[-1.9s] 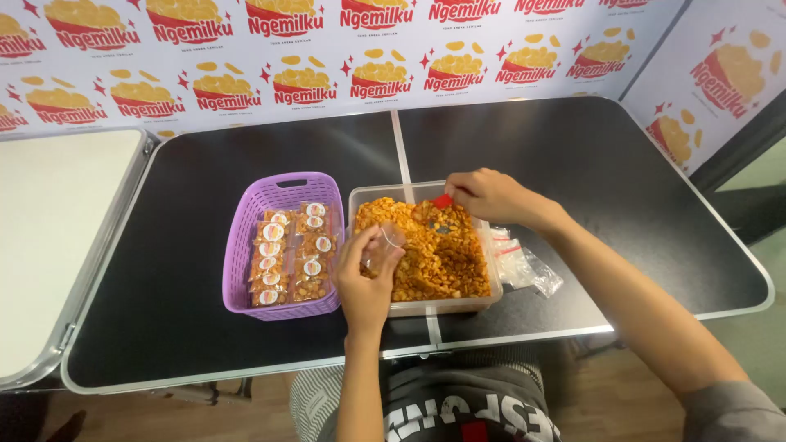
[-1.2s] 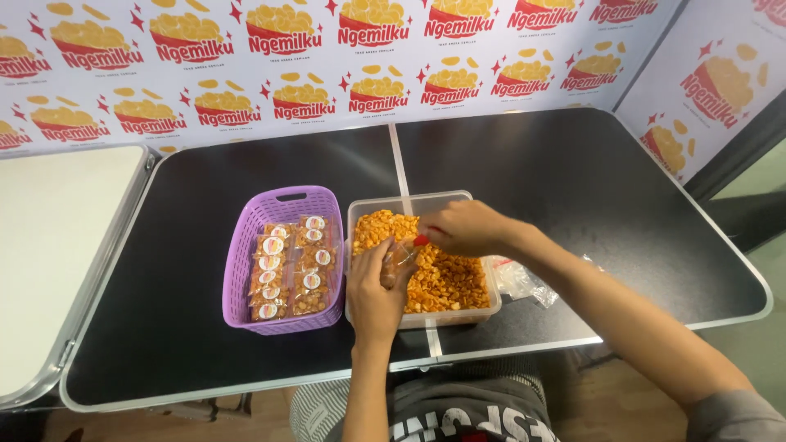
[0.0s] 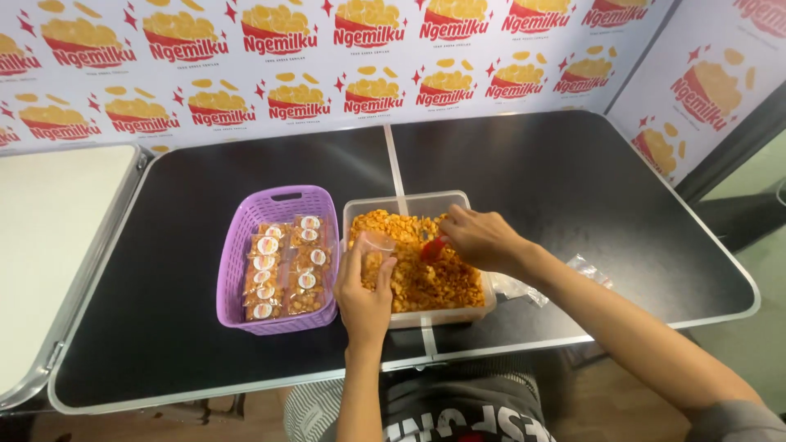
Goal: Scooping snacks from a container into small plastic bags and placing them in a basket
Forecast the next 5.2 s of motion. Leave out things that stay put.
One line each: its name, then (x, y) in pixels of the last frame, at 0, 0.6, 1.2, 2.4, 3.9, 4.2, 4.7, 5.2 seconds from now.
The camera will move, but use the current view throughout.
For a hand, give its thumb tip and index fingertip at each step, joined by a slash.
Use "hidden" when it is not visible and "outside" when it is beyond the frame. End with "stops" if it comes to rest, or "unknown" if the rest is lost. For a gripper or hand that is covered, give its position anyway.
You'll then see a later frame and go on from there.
red plastic scoop: (432, 249) (425, 253) (429, 221) (409, 232) (446, 253) (456, 269) (464, 276) (461, 273)
small clear zip bag: (375, 258) (372, 254) (390, 258) (391, 255) (356, 252) (358, 258) (361, 253) (389, 242)
left hand: (394, 256)/(363, 233) (390, 255)/(362, 233) (407, 264)/(381, 232) (388, 265)/(388, 233) (368, 256)/(350, 229) (367, 259)/(353, 232) (379, 258)/(363, 235) (402, 253)/(385, 226)
right hand: (443, 238)/(450, 233) (432, 252)/(433, 252) (432, 220)/(442, 217) (428, 226)/(430, 224) (462, 246)/(457, 237) (468, 270)/(468, 261) (473, 282)/(467, 272) (450, 268)/(447, 229)

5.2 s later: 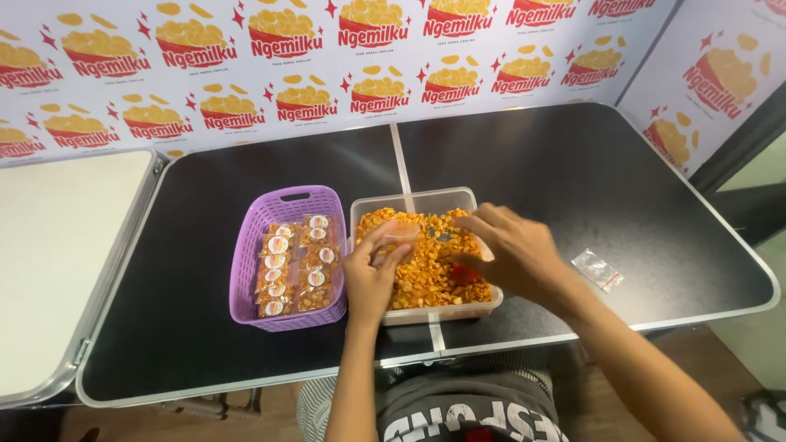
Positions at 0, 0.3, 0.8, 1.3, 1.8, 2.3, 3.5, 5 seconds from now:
red plastic scoop: (464, 274) (464, 274) (464, 274) (464, 274) (464, 274) (426, 270) (446, 251) (455, 273)
small clear zip bag: (397, 239) (411, 239) (389, 252) (386, 221) (396, 251) (385, 257) (413, 263) (391, 251)
left hand: (409, 250)/(392, 224) (426, 251)/(407, 215) (407, 262)/(391, 237) (388, 219)/(385, 206) (418, 246)/(420, 244) (410, 252)/(400, 241) (436, 272)/(419, 245) (404, 252)/(386, 232)
right hand: (457, 264)/(454, 225) (414, 233)/(411, 225) (444, 251)/(447, 226) (469, 256)/(474, 250) (441, 252)/(447, 259) (435, 255)/(431, 270) (476, 234)/(460, 243) (479, 275)/(485, 264)

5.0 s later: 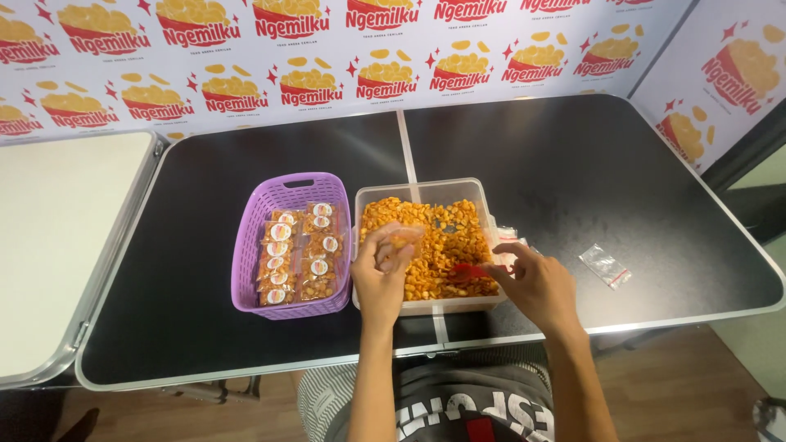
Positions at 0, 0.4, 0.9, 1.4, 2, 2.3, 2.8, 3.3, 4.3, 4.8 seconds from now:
small clear zip bag: (402, 243) (435, 248) (459, 241) (456, 257) (452, 263) (452, 266) (445, 268) (443, 267) (452, 235) (439, 248)
left hand: (414, 245)/(397, 224) (455, 258)/(435, 231) (461, 263)/(443, 234) (447, 257)/(445, 245) (438, 257)/(443, 253) (436, 265)/(446, 255) (431, 269)/(446, 264) (434, 252)/(440, 262) (459, 254)/(446, 239) (442, 259)/(434, 236)
right hand: (490, 270)/(496, 258) (454, 261)/(456, 241) (459, 257)/(461, 256) (451, 256)/(449, 264) (442, 269)/(440, 250) (447, 263)/(446, 253) (446, 262)/(446, 264) (452, 263)/(452, 262) (458, 259)/(458, 251) (446, 267)/(450, 255)

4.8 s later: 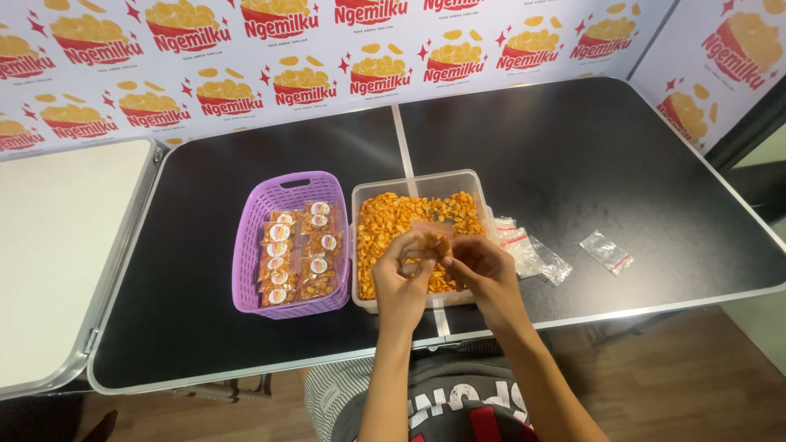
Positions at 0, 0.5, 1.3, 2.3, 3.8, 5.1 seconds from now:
small clear zip bag: (431, 242) (372, 218) (276, 247) (274, 253) stops
small clear zip bag: (551, 264) (551, 264) (551, 264) (539, 258) (417, 256) (424, 264)
left hand: (437, 253)/(427, 230) (395, 228)/(384, 208) (264, 250)/(282, 236) (341, 270)/(371, 269) (433, 248)/(421, 249) (445, 293)/(434, 248)
right hand: (441, 261)/(444, 249) (428, 287)/(429, 267) (481, 369)/(480, 367) (546, 280)/(549, 257) (431, 258)/(428, 249) (442, 280)/(435, 285)

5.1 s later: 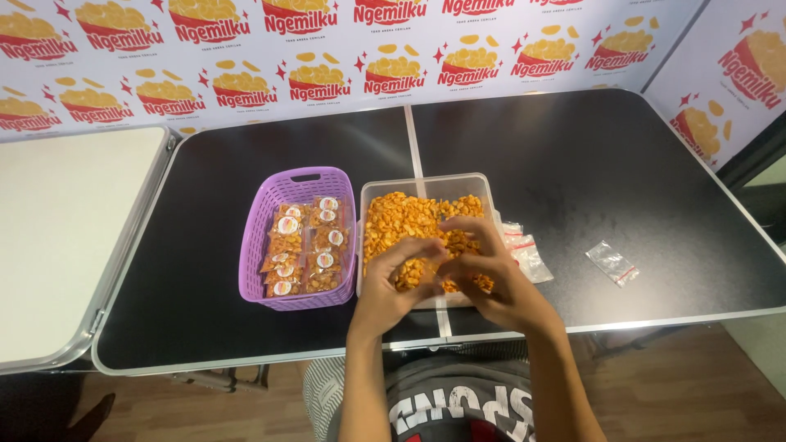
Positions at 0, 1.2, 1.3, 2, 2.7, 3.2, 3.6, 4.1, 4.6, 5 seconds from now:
red plastic scoop: hidden (460, 219) (459, 213) (437, 206) (457, 201) (439, 220) (414, 226) (421, 222) (429, 204) (458, 219)
small clear zip bag: (438, 260) (399, 249) (397, 249) (401, 249) (401, 241) (414, 242) (406, 241) (409, 241) (402, 239) (399, 235)
left hand: (453, 293)/(444, 248) (418, 262)/(387, 250) (417, 262)/(386, 249) (422, 259)/(393, 247) (425, 249)/(397, 232) (441, 252)/(413, 217) (437, 237)/(411, 216) (431, 242)/(410, 220) (422, 239)/(399, 215) (409, 237)/(386, 208)
right hand: (451, 280)/(443, 285) (471, 212)/(478, 206) (473, 206)/(478, 201) (437, 210)/(445, 206) (455, 200)/(453, 203) (435, 224)/(439, 222) (438, 221)/(443, 227) (431, 220)/(451, 223) (441, 202)/(450, 195) (474, 218)/(473, 218)

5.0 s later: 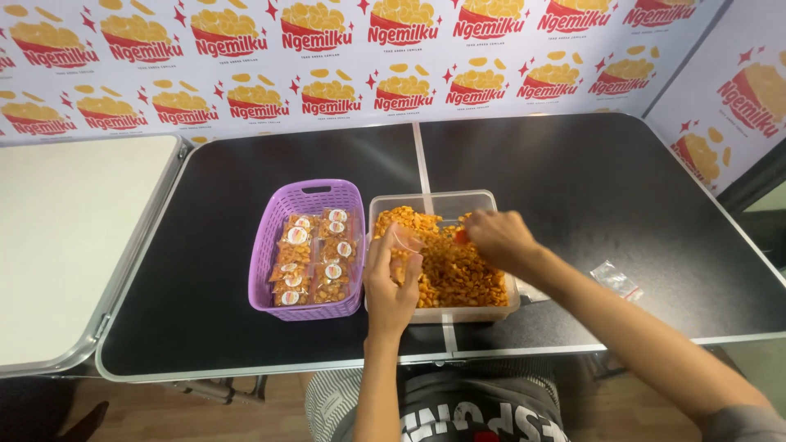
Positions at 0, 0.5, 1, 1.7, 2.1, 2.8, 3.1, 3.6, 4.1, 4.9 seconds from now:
red plastic scoop: (462, 236) (454, 233) (461, 216) (444, 227) (433, 225) (461, 224) (447, 243) (451, 241) (462, 210) (450, 227)
small clear zip bag: (405, 249) (407, 250) (414, 250) (419, 253) (417, 246) (411, 241) (409, 244) (399, 243) (419, 247) (424, 251)
left hand: (415, 252)/(393, 222) (422, 254)/(402, 223) (432, 256)/(407, 225) (421, 258)/(420, 232) (418, 241)/(423, 225) (405, 243)/(403, 230) (405, 243)/(402, 230) (393, 246)/(389, 237) (410, 247)/(409, 236) (416, 250)/(425, 233)
right hand: (477, 235)/(476, 235) (456, 236)/(459, 234) (460, 218)/(459, 217) (442, 223)/(453, 226) (453, 212)/(456, 217) (478, 217)/(480, 216) (449, 246)/(454, 242) (456, 237)/(451, 242) (466, 208)/(457, 207) (455, 226)/(452, 225)

